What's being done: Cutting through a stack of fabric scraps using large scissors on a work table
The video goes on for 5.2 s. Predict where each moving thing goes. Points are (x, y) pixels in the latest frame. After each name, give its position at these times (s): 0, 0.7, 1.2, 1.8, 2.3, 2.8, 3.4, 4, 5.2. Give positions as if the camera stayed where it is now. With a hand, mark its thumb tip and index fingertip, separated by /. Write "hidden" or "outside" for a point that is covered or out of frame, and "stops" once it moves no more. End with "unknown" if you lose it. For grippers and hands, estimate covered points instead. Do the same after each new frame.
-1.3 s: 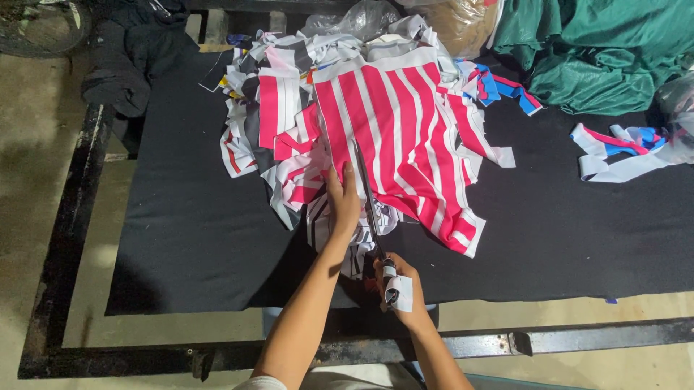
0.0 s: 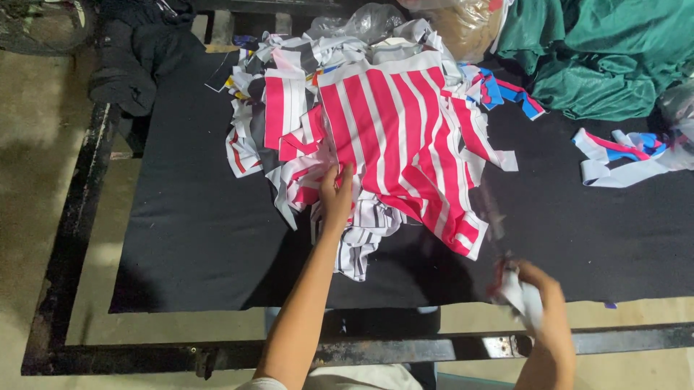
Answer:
large black scissors with wrapped handles: (500, 245) (527, 195) (540, 200) stops
pink and white striped fabric piece: (397, 141) (397, 141) (401, 151) (445, 75) (422, 98) (398, 132) stops
left hand: (349, 166)/(352, 169) (360, 168)/(348, 165) (349, 173)/(333, 145) (359, 39)/(359, 3) (364, 119)/(349, 85) (349, 168)/(324, 141) (352, 169)/(343, 148) (350, 169)/(342, 151) (353, 170)/(337, 148)
right hand: (514, 286)/(494, 279) (512, 217)/(526, 201) (466, 210)/(471, 200) (648, 15)/(621, 35) (534, 122)/(524, 111) (476, 192)/(479, 160) (435, 199)/(443, 180) (431, 196)/(433, 182) (432, 196)/(433, 183)

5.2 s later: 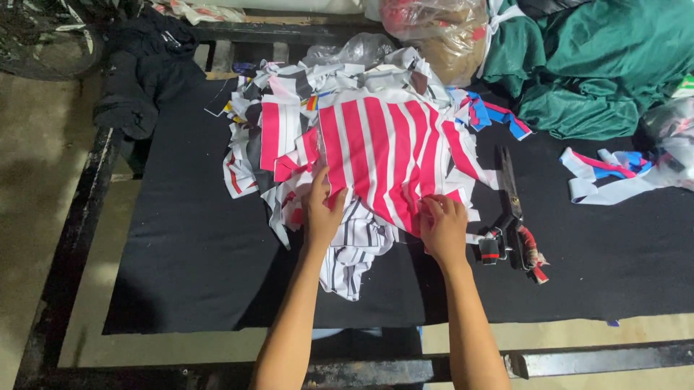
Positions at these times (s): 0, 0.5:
left hand: (343, 190)/(328, 169) (347, 190)/(342, 171)

